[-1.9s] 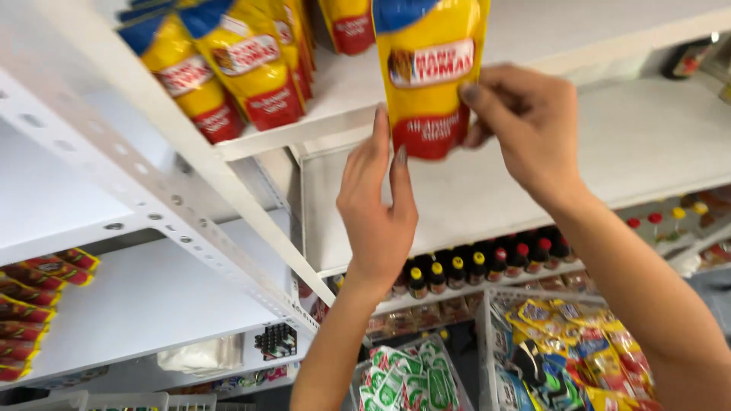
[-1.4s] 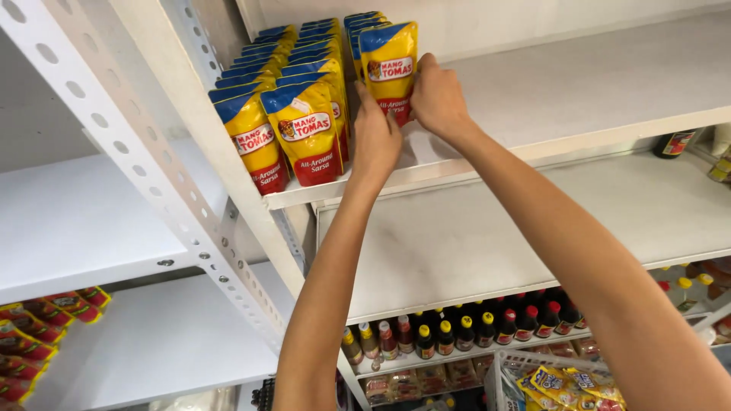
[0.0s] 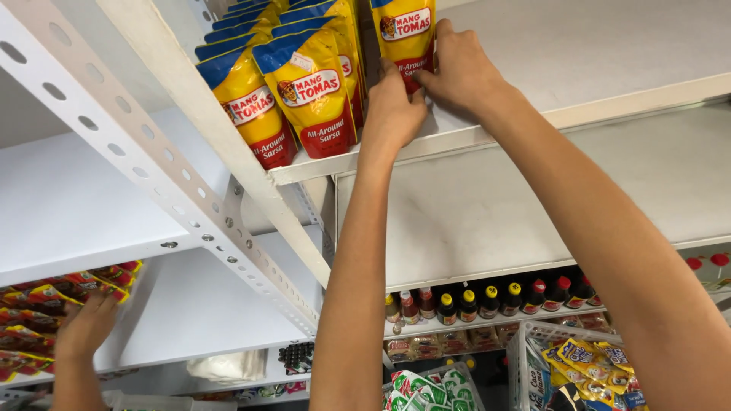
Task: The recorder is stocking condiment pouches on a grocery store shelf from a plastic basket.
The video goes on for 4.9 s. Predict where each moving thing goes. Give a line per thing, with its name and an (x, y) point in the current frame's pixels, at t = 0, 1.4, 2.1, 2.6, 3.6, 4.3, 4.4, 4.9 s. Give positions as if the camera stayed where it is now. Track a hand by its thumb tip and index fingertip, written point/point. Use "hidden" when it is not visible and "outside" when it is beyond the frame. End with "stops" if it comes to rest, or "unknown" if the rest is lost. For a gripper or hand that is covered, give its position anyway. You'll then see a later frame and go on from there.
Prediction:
yellow Mang Tomas sauce pouch: (405, 29) (431, 63) stops
yellow Mang Tomas sauce pouch: hidden hidden hidden hidden hidden outside outside (595, 397)
dark patterned wiping cloth: (574, 398) (574, 398) outside outside outside outside outside outside
left hand: (418, 88)/(381, 53) (559, 272)/(571, 259) outside/(610, 401) outside outside outside (531, 409)/outside (593, 386)/(564, 343)
right hand: (420, 74)/(442, 43) (597, 276)/(601, 258) outside outside outside outside/(619, 387) outside/(626, 395) outside

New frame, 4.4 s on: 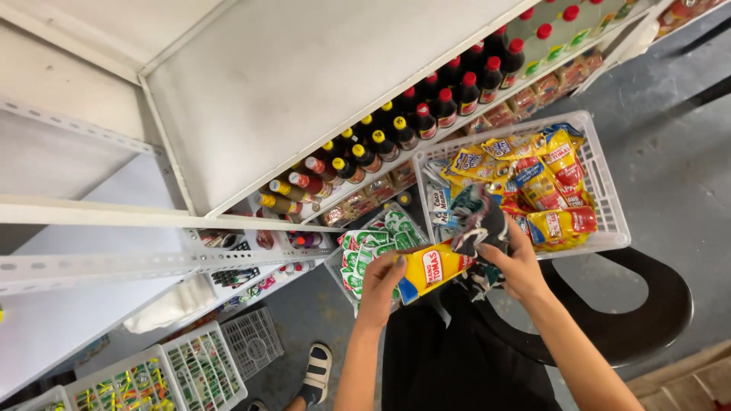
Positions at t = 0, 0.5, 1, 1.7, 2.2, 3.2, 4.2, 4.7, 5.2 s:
yellow Mang Tomas sauce pouch: (432, 269) (419, 254) hidden hidden (453, 257) (488, 256) (290, 238) outside outside
dark patterned wiping cloth: (482, 234) (450, 319) (465, 271) (456, 251) (476, 295) (511, 237) (475, 224) (459, 218) (459, 218)
left hand: (399, 264)/(405, 273) (407, 250)/(391, 204) (441, 282)/(468, 222) (421, 270)/(454, 202) (427, 259)/(425, 194) (483, 275)/(496, 252) (284, 334)/(244, 236) unknown
right hand: (479, 245)/(484, 211) (451, 337)/(455, 323) (474, 305)/(499, 262) (475, 309)/(460, 276) (495, 335)/(475, 324) (530, 238)/(510, 236) (332, 236)/(323, 209) outside outside

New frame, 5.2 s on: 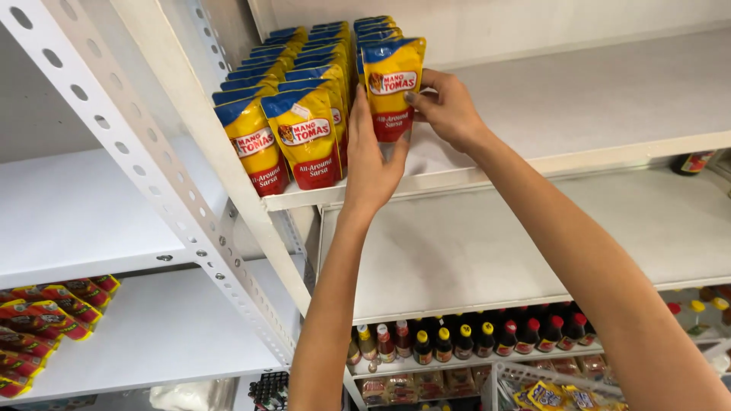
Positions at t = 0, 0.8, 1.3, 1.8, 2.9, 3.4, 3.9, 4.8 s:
yellow Mang Tomas sauce pouch: outside outside outside outside outside outside outside (568, 410)
left hand: (405, 133)/(359, 86) (402, 140)/(368, 104) (412, 148)/(366, 103) (402, 145)/(361, 95) outside outside outside (542, 391)/(561, 399)
right hand: (407, 93)/(400, 83) (407, 143)/(406, 116) (407, 143)/(406, 117) (409, 139)/(438, 89) outside outside outside outside

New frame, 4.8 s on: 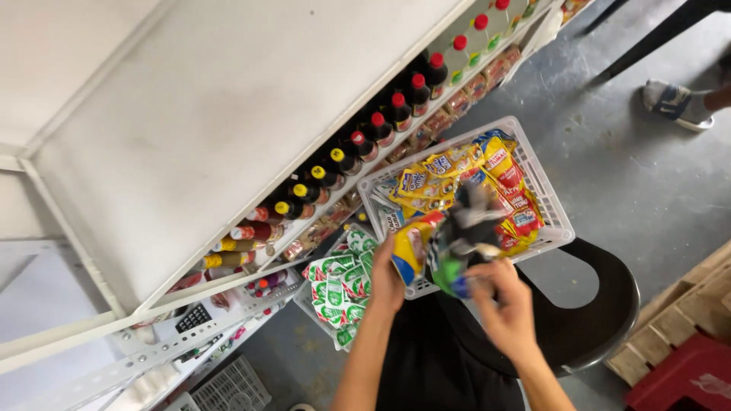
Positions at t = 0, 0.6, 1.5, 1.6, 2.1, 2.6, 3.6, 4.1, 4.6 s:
yellow Mang Tomas sauce pouch: (416, 244) (425, 312) (358, 254) (338, 268) (296, 307) (386, 339) (327, 295) (361, 283) (354, 251)
dark patterned wiping cloth: (466, 237) (428, 270) (425, 280) (409, 286) (418, 328) (343, 292) (410, 271) (414, 277) (414, 277)
left hand: (391, 235)/(413, 225) (400, 307)/(428, 296) (321, 302)/(301, 264) (343, 314)/(301, 265) (263, 324)/(243, 260) (339, 327)/(365, 279) (277, 298)/(305, 240) (339, 302)/(325, 223) (334, 306)/(322, 274)
right hand: (474, 288)/(471, 277) (435, 275)/(425, 240) (416, 281)/(432, 254) (402, 305)/(420, 282) (407, 361)/(404, 320) (340, 338)/(316, 290) (407, 317)/(399, 295) (387, 319)/(384, 288) (372, 291)/(361, 256)

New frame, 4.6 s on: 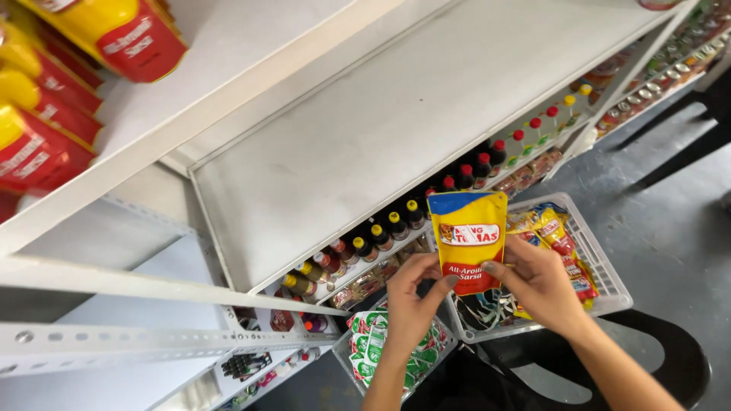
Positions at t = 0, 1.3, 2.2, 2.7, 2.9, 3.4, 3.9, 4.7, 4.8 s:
yellow Mang Tomas sauce pouch: (469, 241) (75, 51) (77, 46) (84, 40) (83, 37) (90, 55) stops
dark patterned wiping cloth: (484, 307) (484, 307) (484, 307) (484, 307) (484, 307) (484, 307) (484, 307) (529, 352) (556, 353)
left hand: (454, 278)/(446, 254) (105, 120)/(31, 83) (116, 116)/(100, 126) (130, 112)/(112, 130) (134, 110)/(116, 125) (284, 210)/(260, 185) (443, 287)/(447, 273) (510, 292)/(511, 282) (523, 293)/(516, 280)
right hand: (491, 263)/(483, 238) (138, 47)/(149, 62) (174, 94)/(167, 75) (183, 86)/(176, 65) (188, 62)/(170, 19) (428, 158)/(407, 162) (501, 266)/(492, 263) (562, 338)/(553, 336) (592, 345)/(583, 344)

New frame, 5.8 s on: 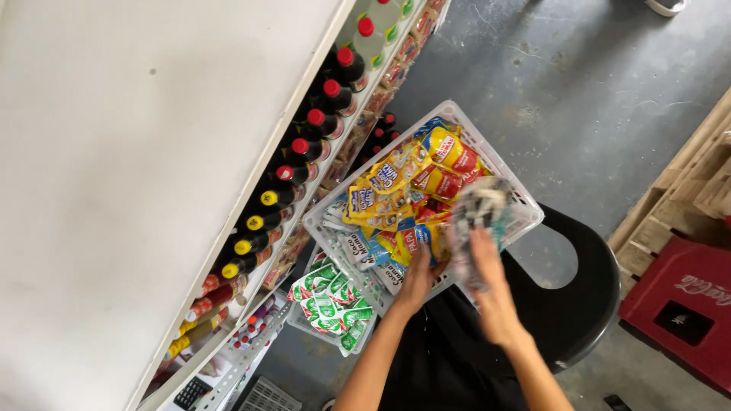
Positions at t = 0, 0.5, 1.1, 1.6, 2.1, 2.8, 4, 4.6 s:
yellow Mang Tomas sauce pouch: (430, 236) (379, 316) (305, 394) outside outside outside hidden hidden
dark patterned wiping cloth: (480, 226) (365, 279) (338, 385) outside outside outside outside hidden
left hand: (425, 246)/(435, 240) (377, 330)/(387, 294) outside/(233, 376) outside outside outside unknown
right hand: (466, 282)/(474, 237) (383, 281)/(372, 250) (359, 350)/(354, 315) outside outside (386, 405)/(364, 382) unknown

